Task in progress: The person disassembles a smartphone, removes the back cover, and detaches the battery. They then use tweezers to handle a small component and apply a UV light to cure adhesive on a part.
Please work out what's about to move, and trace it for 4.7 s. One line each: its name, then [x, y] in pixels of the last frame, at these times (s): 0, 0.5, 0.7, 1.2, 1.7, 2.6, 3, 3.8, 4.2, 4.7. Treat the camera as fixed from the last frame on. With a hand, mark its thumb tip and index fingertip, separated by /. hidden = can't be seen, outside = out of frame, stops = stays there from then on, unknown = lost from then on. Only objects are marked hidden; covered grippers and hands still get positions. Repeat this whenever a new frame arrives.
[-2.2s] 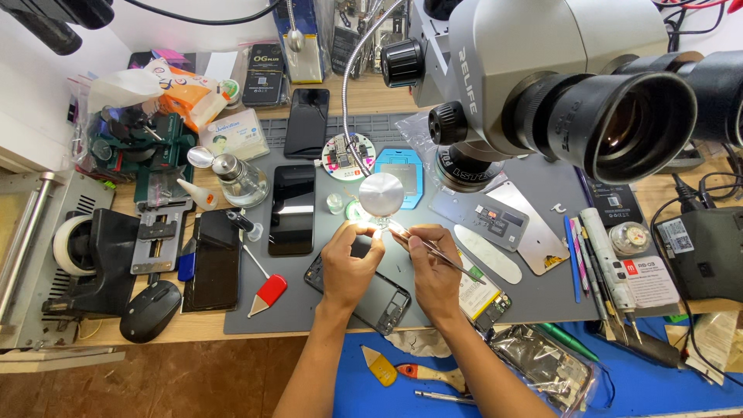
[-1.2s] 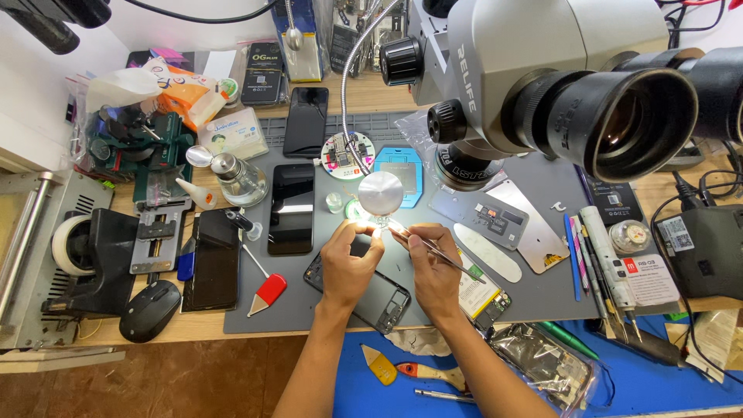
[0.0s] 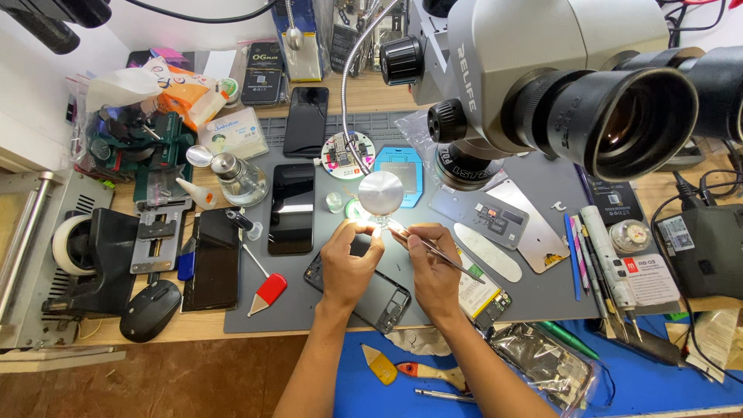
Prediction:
metal tweezers: [439, 253] [439, 253] [440, 253] [438, 254] [440, 254] [443, 252] [443, 251] [625, 286] [605, 308] [593, 318]
tiny thin phone component: [380, 229] [380, 229] [380, 229] [380, 229] [380, 229] [378, 228] [378, 229] [380, 227] [391, 234] [400, 251]
left hand: [374, 234]/[374, 232] [374, 233]/[374, 230] [375, 234]/[374, 231] [375, 232]/[374, 232] [375, 232]/[374, 232] [375, 231]/[374, 231] [375, 231]/[373, 229] [374, 232]/[375, 233] [385, 237]/[387, 235] [391, 253]/[396, 252]
right hand: [414, 233]/[410, 230] [416, 234]/[412, 231] [415, 233]/[411, 231] [413, 234]/[411, 231] [414, 233]/[411, 231] [421, 232]/[418, 222] [421, 232]/[420, 222] [569, 278]/[594, 259] [554, 319]/[576, 273] [554, 299]/[565, 276]

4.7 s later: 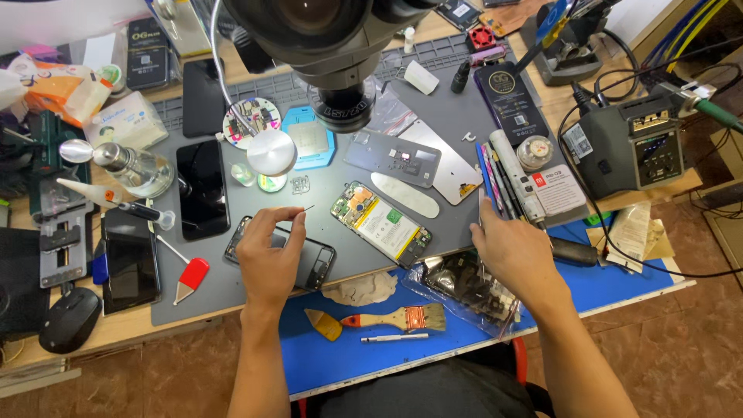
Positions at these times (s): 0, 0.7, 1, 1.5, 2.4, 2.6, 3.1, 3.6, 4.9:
metal tweezers: [481, 232] [424, 228] stops
tiny thin phone component: [306, 209] [320, 253] [303, 265] [291, 236] [318, 208] stops
small white UV lamp: [420, 78] [420, 78] [420, 78] [412, 80] [337, 193] [330, 198] [325, 207] [326, 206] [335, 211]
left hand: [299, 212]/[302, 210] [292, 259]/[299, 259] [288, 265]/[294, 263] [283, 244]/[286, 242] [321, 214]/[319, 210] [317, 220]/[316, 217] stops
right hand: [475, 228]/[486, 204] [328, 261]/[331, 238] [313, 263]/[320, 264] [414, 96]/[419, 70] [344, 208]/[341, 182] [335, 214]/[326, 179] [333, 219]/[319, 187] [335, 217]/[323, 190] [339, 210]/[341, 183]

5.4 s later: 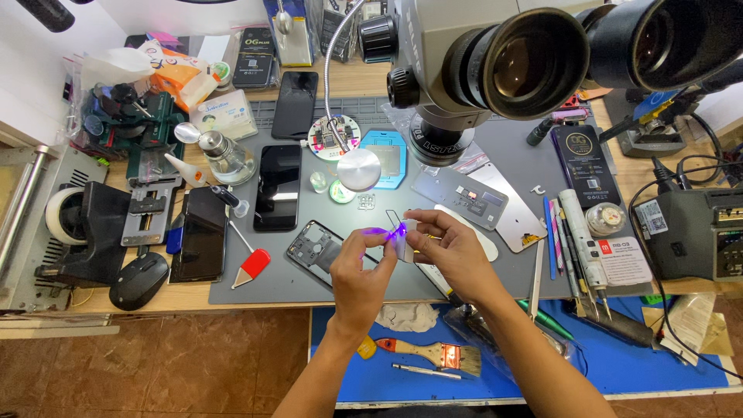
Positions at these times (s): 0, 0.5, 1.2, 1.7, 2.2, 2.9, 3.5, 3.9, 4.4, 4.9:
left hand: [393, 241]/[389, 238] [386, 241]/[386, 239] [386, 245]/[386, 239] [386, 246]/[384, 241] [382, 237]/[384, 233] [382, 236]/[386, 232] [379, 232]/[384, 230] [382, 231]/[388, 230] stops

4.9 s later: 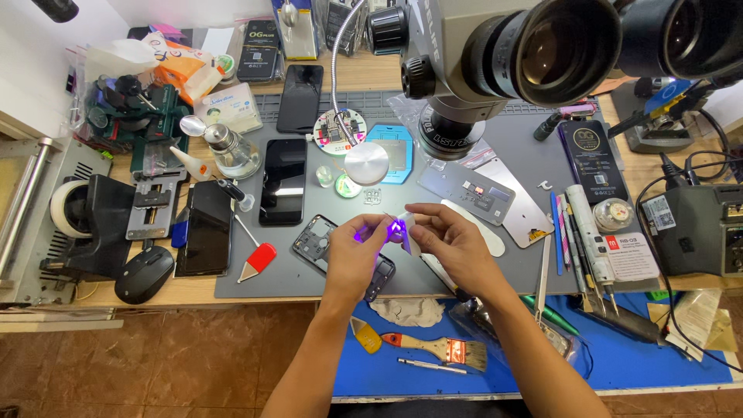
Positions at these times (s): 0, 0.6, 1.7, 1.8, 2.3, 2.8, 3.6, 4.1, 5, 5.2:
small white UV lamp: [404, 231] [405, 230] [407, 230] [407, 230] [408, 227] [409, 227] [409, 225] [407, 214] [405, 219] [405, 220]

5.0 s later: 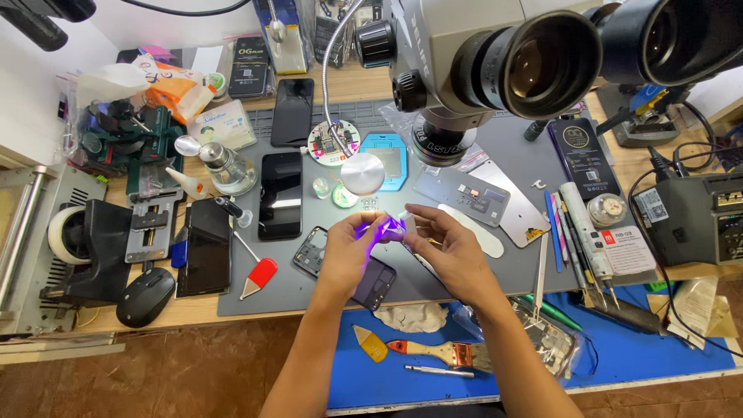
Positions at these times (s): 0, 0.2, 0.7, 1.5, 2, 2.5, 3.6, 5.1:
tiny thin phone component: [387, 217] [387, 218] [393, 220] [388, 218] [390, 213] [390, 211] [393, 229] [370, 210]
small white UV lamp: [405, 226] [404, 227] [411, 226] [404, 227] [405, 222] [406, 221] [530, 165] [530, 164]
left hand: [387, 219]/[390, 218] [387, 220]/[390, 220] [396, 222]/[396, 222] [388, 220]/[390, 220] [390, 215]/[391, 216] [391, 214]/[392, 215] [384, 225]/[390, 225] [364, 208]/[367, 210]
right hand: [406, 238]/[411, 204] [406, 241]/[410, 208] [410, 238]/[412, 204] [405, 239]/[404, 204] [407, 235]/[407, 201] [408, 234]/[409, 201] [515, 171]/[524, 146] [374, 211]/[378, 216]

